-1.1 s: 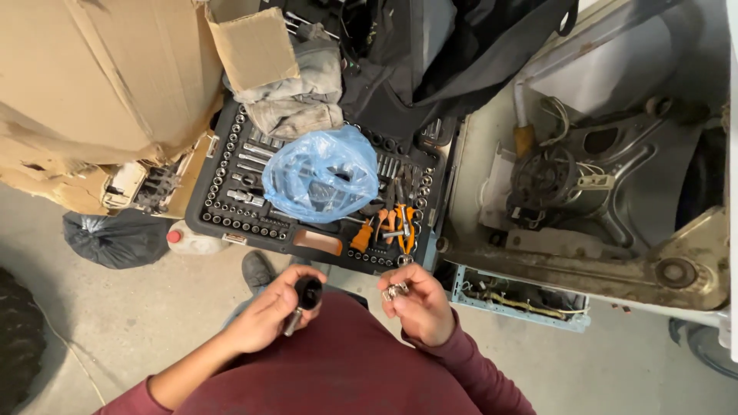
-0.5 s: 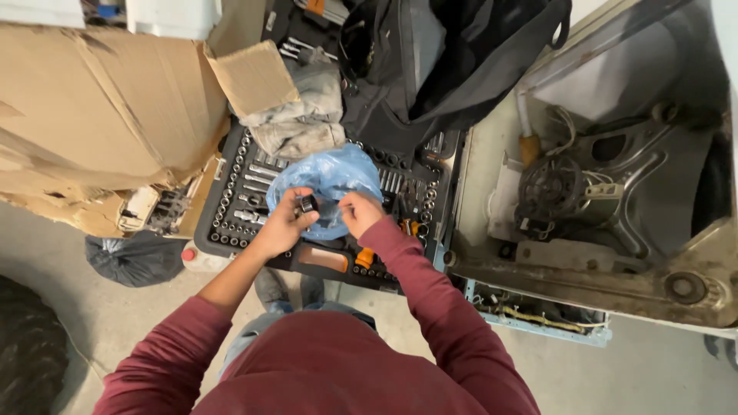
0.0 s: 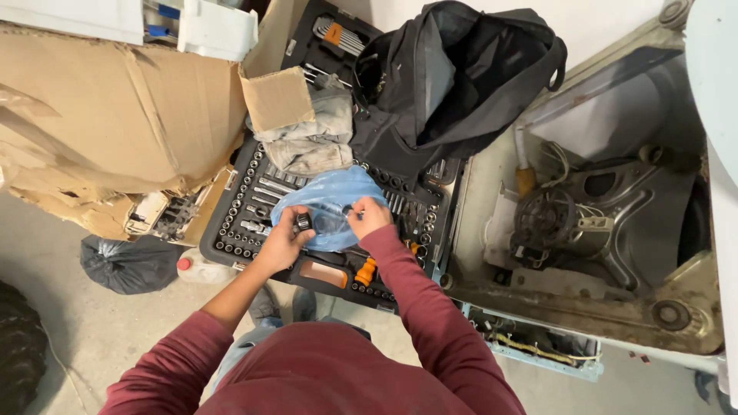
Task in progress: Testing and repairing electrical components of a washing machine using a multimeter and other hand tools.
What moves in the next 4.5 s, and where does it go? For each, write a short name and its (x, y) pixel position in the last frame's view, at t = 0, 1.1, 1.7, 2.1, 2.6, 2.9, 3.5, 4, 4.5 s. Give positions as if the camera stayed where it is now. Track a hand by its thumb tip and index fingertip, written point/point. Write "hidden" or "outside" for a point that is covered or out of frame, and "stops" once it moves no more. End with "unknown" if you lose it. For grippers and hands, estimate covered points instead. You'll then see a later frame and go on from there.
black cylindrical electrical component: (303, 221) (305, 216) (309, 206) (309, 206) (309, 206) hidden hidden hidden hidden
small white and metal electrical part: hidden hidden (329, 256) (267, 272) (89, 349) outside outside outside outside
small white and metal electrical part: hidden hidden hidden (217, 341) (16, 362) outside outside hidden hidden
left hand: (313, 233)/(304, 211) (318, 225)/(313, 204) (304, 266)/(309, 250) (139, 340)/(217, 297) (30, 413)/(53, 405) outside outside outside outside
right hand: (347, 210)/(359, 207) (356, 232)/(356, 219) (342, 265)/(335, 253) (280, 279)/(268, 268) (76, 338)/(87, 351) outside outside outside outside

